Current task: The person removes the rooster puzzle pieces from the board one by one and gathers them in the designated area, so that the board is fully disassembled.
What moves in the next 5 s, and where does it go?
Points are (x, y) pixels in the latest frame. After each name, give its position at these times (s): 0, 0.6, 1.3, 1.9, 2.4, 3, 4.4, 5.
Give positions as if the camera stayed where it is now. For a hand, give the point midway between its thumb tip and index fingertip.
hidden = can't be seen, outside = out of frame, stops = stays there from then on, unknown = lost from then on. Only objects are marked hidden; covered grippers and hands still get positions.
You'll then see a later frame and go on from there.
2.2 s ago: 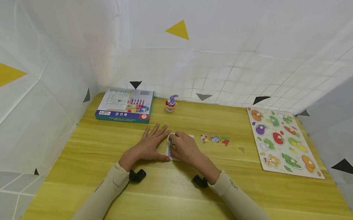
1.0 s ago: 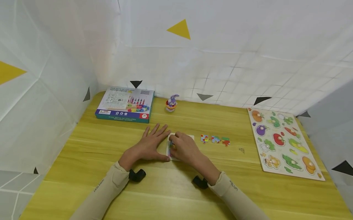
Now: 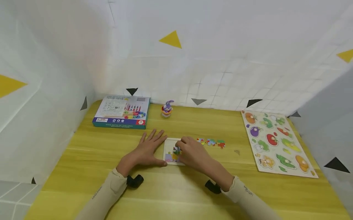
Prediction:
blue, green and purple jigsaw piece: (176, 150) (195, 153) (201, 153) (201, 151) (200, 150) (199, 150) hidden hidden
right hand: (182, 152) (197, 154) (204, 154) (204, 152) (202, 151) (202, 152) (184, 151) (178, 150)

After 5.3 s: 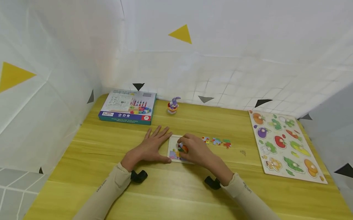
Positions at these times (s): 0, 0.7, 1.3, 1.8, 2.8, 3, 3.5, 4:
green and orange jigsaw piece: (181, 147) (181, 147) (181, 148) (182, 147) (192, 149) (195, 148) (203, 148) (211, 148)
right hand: (182, 149) (182, 151) (181, 151) (182, 150) (192, 150) (197, 150) (204, 150) (211, 150)

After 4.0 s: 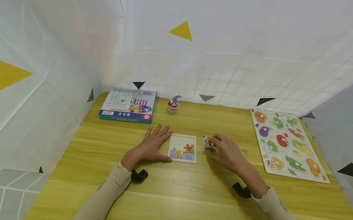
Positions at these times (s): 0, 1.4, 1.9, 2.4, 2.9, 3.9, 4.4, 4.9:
right hand: (212, 149) (219, 153) (215, 151) (203, 149) (196, 148) (191, 148) (192, 149) (191, 151)

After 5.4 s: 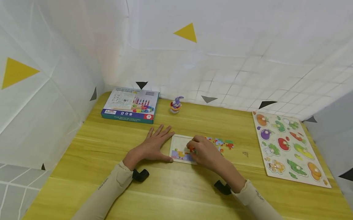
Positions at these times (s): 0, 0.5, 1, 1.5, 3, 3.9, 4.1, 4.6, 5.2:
red-orange jigsaw piece: (192, 149) (200, 150) (209, 149) (218, 151) (230, 154) hidden hidden (231, 154) (231, 154)
right hand: (193, 151) (201, 152) (210, 152) (219, 154) (232, 157) (222, 153) (216, 153) (202, 152) (188, 152)

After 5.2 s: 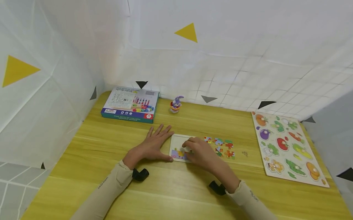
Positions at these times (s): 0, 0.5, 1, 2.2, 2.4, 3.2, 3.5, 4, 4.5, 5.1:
purple corner jigsaw piece: (175, 154) (175, 154) (175, 152) (175, 152) (175, 152) (180, 153) (186, 155) (197, 158) (205, 159) (207, 160)
right hand: (188, 152) (181, 152) (178, 152) (177, 153) (176, 154) (181, 154) (186, 156) (199, 159) (207, 161) (208, 162)

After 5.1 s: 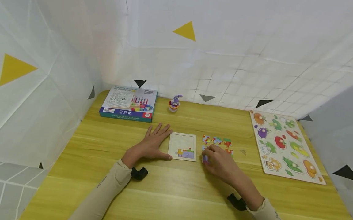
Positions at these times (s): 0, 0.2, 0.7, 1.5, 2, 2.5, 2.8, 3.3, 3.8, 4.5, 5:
purple and yellow jigsaw piece: (181, 153) (181, 153) (181, 153) (181, 153) (181, 153) (181, 153) (180, 152) (181, 152) (185, 152) (192, 155) (204, 157)
right hand: (207, 160) (206, 160) (202, 158) (185, 155) (182, 155) (182, 156) (183, 155) (183, 156) (185, 154) (194, 157) (204, 159)

